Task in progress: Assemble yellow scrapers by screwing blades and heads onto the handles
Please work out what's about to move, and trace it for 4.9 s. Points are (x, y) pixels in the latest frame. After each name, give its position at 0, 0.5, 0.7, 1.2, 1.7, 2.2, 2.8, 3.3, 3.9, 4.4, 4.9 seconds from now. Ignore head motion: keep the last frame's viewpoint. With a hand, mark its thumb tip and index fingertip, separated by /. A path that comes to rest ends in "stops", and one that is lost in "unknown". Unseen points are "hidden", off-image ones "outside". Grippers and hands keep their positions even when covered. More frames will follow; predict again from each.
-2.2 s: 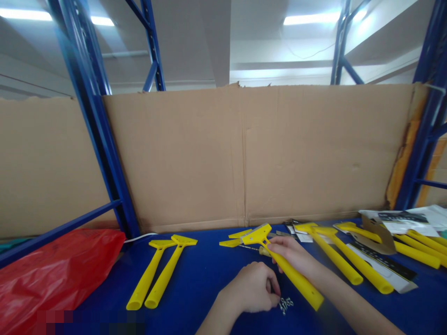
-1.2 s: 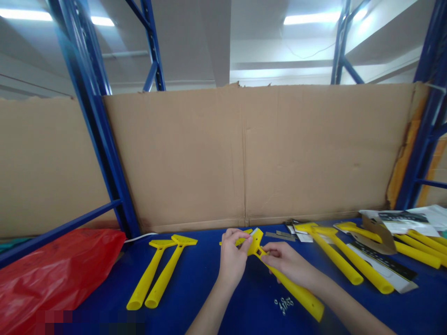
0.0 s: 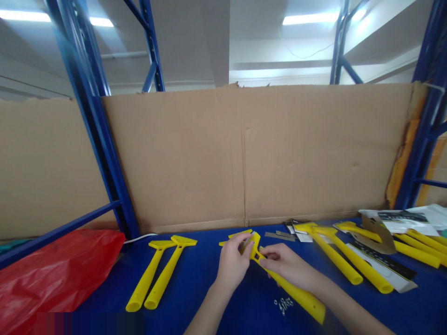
yellow scraper with blade: (281, 278) (284, 272) (284, 271) (284, 267) (235, 220) stops
left hand: (251, 242)/(255, 237) (248, 258)/(258, 229) (247, 253)/(259, 235) (246, 249)/(259, 234) (240, 241)/(244, 234) (242, 245)/(244, 236) (243, 246)/(245, 235) (243, 246)/(244, 235) (244, 247)/(246, 237) stops
right hand: (258, 261)/(264, 268) (261, 253)/(262, 258) (261, 252)/(262, 258) (263, 241)/(264, 256) (283, 276)/(275, 274) (295, 300)/(290, 298) (289, 295)/(282, 294) (290, 299)/(282, 300) (285, 294)/(278, 299) (289, 295)/(280, 299) (282, 281)/(272, 279)

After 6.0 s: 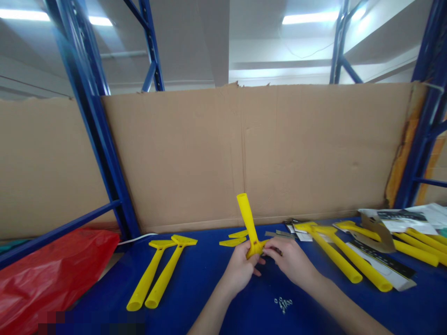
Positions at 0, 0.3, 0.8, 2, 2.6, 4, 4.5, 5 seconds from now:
yellow scraper with blade: (249, 225) (250, 225) (250, 225) (248, 224) (248, 224) (246, 224) (244, 223) (230, 222)
left hand: (268, 252)/(265, 248) (269, 254)/(266, 249) (269, 254)/(267, 249) (269, 254)/(265, 249) (270, 253)/(267, 248) (269, 253)/(266, 247) (264, 252)/(263, 244) (247, 243)/(248, 237)
right hand: (265, 247)/(263, 254) (266, 247)/(264, 254) (267, 246)/(265, 254) (266, 245)/(268, 253) (265, 242)/(273, 251) (267, 242)/(276, 247) (267, 238)/(273, 248) (273, 259)/(267, 247)

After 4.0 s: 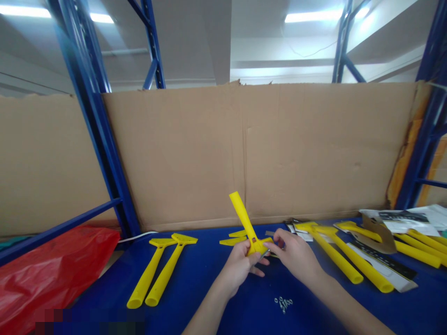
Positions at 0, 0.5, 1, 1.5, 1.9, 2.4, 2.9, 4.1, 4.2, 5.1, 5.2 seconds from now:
yellow scraper with blade: (247, 223) (244, 222) (230, 221) (217, 223) (215, 224) (216, 223) (220, 220) stops
yellow and black screwdriver: hidden hidden (266, 250) (273, 233) (264, 242) (263, 244) (264, 240) (264, 236) stops
left hand: (269, 252)/(266, 246) (264, 251)/(263, 243) (248, 242)/(249, 236) (237, 238)/(236, 233) (235, 237)/(234, 233) (236, 238)/(235, 234) (239, 239)/(237, 234) (235, 243)/(235, 236) stops
right hand: (267, 241)/(276, 246) (267, 238)/(274, 247) (274, 259)/(267, 247) (275, 235)/(270, 232) (268, 245)/(261, 240) (267, 245)/(261, 241) (269, 237)/(264, 230) (274, 235)/(274, 226) (273, 232)/(273, 229) (276, 234)/(275, 221) (276, 233)/(276, 221)

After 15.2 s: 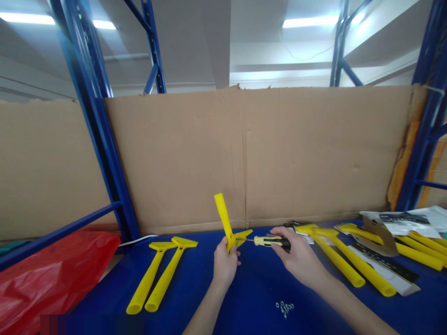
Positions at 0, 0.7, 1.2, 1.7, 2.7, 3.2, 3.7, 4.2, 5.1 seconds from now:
yellow scraper with blade: (226, 222) (228, 223) (217, 225) (212, 222) (246, 219) (270, 226) (272, 244) (295, 242) (332, 246)
yellow and black screwdriver: (263, 241) (263, 244) (264, 244) (260, 247) (258, 265) stops
yellow scraper handle: (167, 274) (167, 274) (167, 274) (167, 274) (167, 274) (167, 274) (167, 274) (167, 274) (184, 279)
left hand: (238, 244)/(237, 239) (236, 247)/(237, 240) (233, 241)/(233, 236) (229, 238)/(228, 233) (247, 236)/(245, 235) (265, 243)/(263, 243) (250, 229)/(252, 240) (216, 237)/(218, 239) (198, 252)/(199, 244)
right hand: (275, 241)/(269, 234) (273, 236)/(269, 241) (274, 237)/(269, 237) (271, 240)/(265, 237) (270, 248)/(263, 240) (288, 228)/(275, 217) (274, 246)/(263, 236) (296, 241)/(290, 239) (313, 234)/(310, 229)

